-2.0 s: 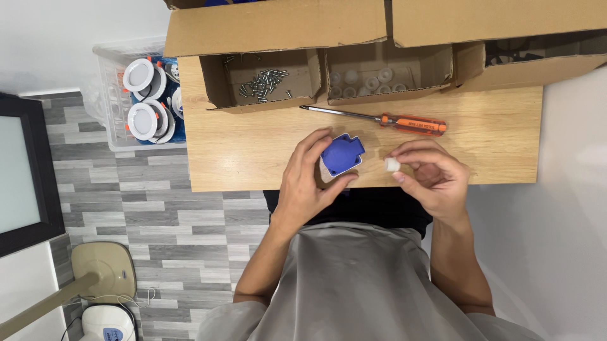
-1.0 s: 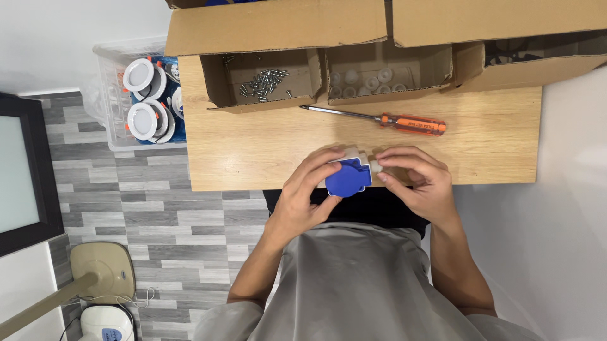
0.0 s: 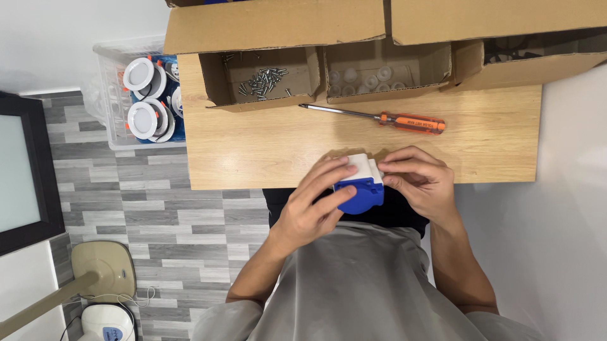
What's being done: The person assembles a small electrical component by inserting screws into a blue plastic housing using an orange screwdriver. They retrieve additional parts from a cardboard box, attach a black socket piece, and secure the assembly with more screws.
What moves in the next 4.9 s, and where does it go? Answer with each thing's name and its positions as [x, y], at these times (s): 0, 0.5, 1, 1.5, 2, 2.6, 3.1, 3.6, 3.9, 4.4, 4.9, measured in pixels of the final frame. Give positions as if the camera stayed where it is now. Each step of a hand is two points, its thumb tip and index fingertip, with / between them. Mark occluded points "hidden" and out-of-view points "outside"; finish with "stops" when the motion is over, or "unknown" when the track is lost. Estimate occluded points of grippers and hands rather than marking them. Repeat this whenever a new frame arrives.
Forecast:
blue and white socket housing: [359, 185] [365, 191] [369, 192] [359, 189] [361, 180] [347, 167] [339, 161] stops
orange screwdriver: [378, 117] [378, 117] [378, 117] [378, 117] [378, 117] [380, 119] [401, 125] [335, 87] [292, 73] [302, 73] [411, 110]
left hand: [355, 195]/[361, 188] [354, 207]/[376, 216] [356, 205]/[379, 223] [355, 203]/[360, 196] [360, 190]/[361, 187] [345, 179]/[339, 158] [347, 174]/[331, 148] [349, 174]/[335, 148] [346, 172]/[335, 148] [347, 171]/[336, 143] [352, 176]/[334, 142]
right hand: [381, 177]/[381, 167] [390, 180]/[387, 166] [396, 163]/[387, 179] [396, 183]/[391, 167] [386, 162]/[376, 164] [398, 129]/[412, 107] [437, 136]/[455, 128] [377, 109]/[393, 96] [318, 86]/[321, 76] [330, 86]/[338, 72] [469, 123]/[504, 108]

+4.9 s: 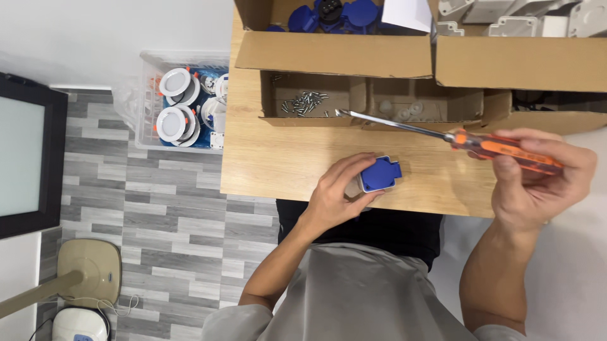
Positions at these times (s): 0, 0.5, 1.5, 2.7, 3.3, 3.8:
orange screwdriver: [450, 138] [475, 170] [457, 173] [483, 165] [459, 142] [429, 141]
small metal screw: [338, 112] [357, 149] [347, 158] [380, 172] [398, 157] [401, 157]
left hand: [385, 193]/[373, 160] [353, 169]/[351, 146] [346, 160]/[348, 155] [379, 176]/[380, 171] [396, 196]/[384, 146] [396, 193]/[389, 154]
right hand: [503, 154]/[534, 145] [531, 183]/[555, 175] [511, 183]/[532, 173] [566, 170]/[543, 141] [513, 143]/[575, 82] [449, 149]/[480, 75]

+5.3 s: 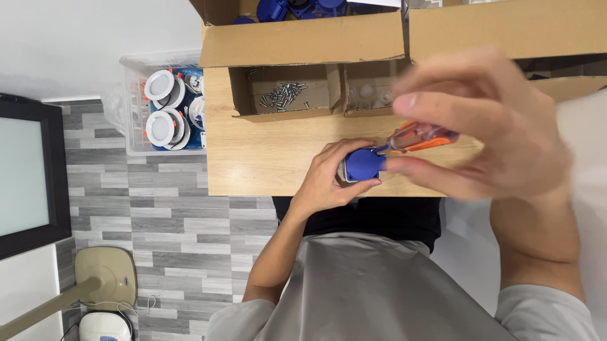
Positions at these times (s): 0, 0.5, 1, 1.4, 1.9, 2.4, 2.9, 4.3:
blue and white socket housing: [362, 165] [363, 165] [363, 165] [363, 166] [360, 167] [363, 165] [350, 174] [365, 165]
orange screwdriver: [393, 144] [391, 146] [396, 141] [392, 142] [397, 148] [404, 161] hidden [416, 175]
left hand: [380, 183]/[372, 144] [381, 184]/[372, 145] [380, 184]/[372, 145] [381, 184]/[373, 145] [379, 184]/[371, 146] [380, 184]/[373, 147] [371, 178]/[359, 169] [384, 184]/[376, 148]
right hand: [386, 161]/[400, 107] [410, 159]/[415, 106] [435, 146]/[412, 112] [408, 151]/[414, 102] [355, 155]/[407, 124] [447, 157]/[406, 149] [385, 141]/[390, 138] [431, 175]/[380, 140]

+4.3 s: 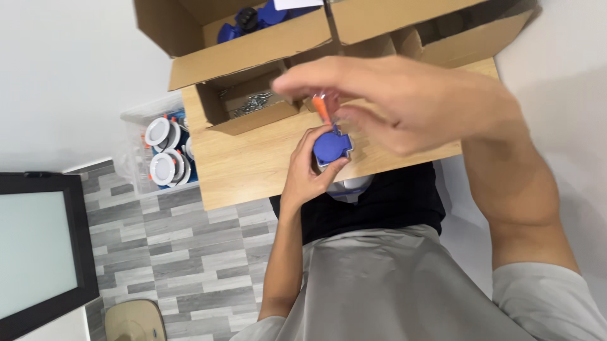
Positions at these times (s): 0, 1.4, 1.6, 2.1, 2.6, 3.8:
orange screwdriver: [324, 112] [332, 101] [293, 86] [238, 84] [267, 80] [399, 163]
small metal screw: hidden hidden hidden hidden [198, 92] [296, 175]
left hand: [348, 159]/[333, 128] [341, 159]/[328, 130] [339, 161]/[328, 132] [335, 162]/[321, 131] [286, 149]/[277, 129] [295, 178]/[292, 175]
right hand: [339, 111]/[284, 88] [359, 98]/[357, 67] [352, 83]/[371, 28] [260, 91]/[265, 80] [308, 84]/[326, 57] [449, 160]/[477, 144]

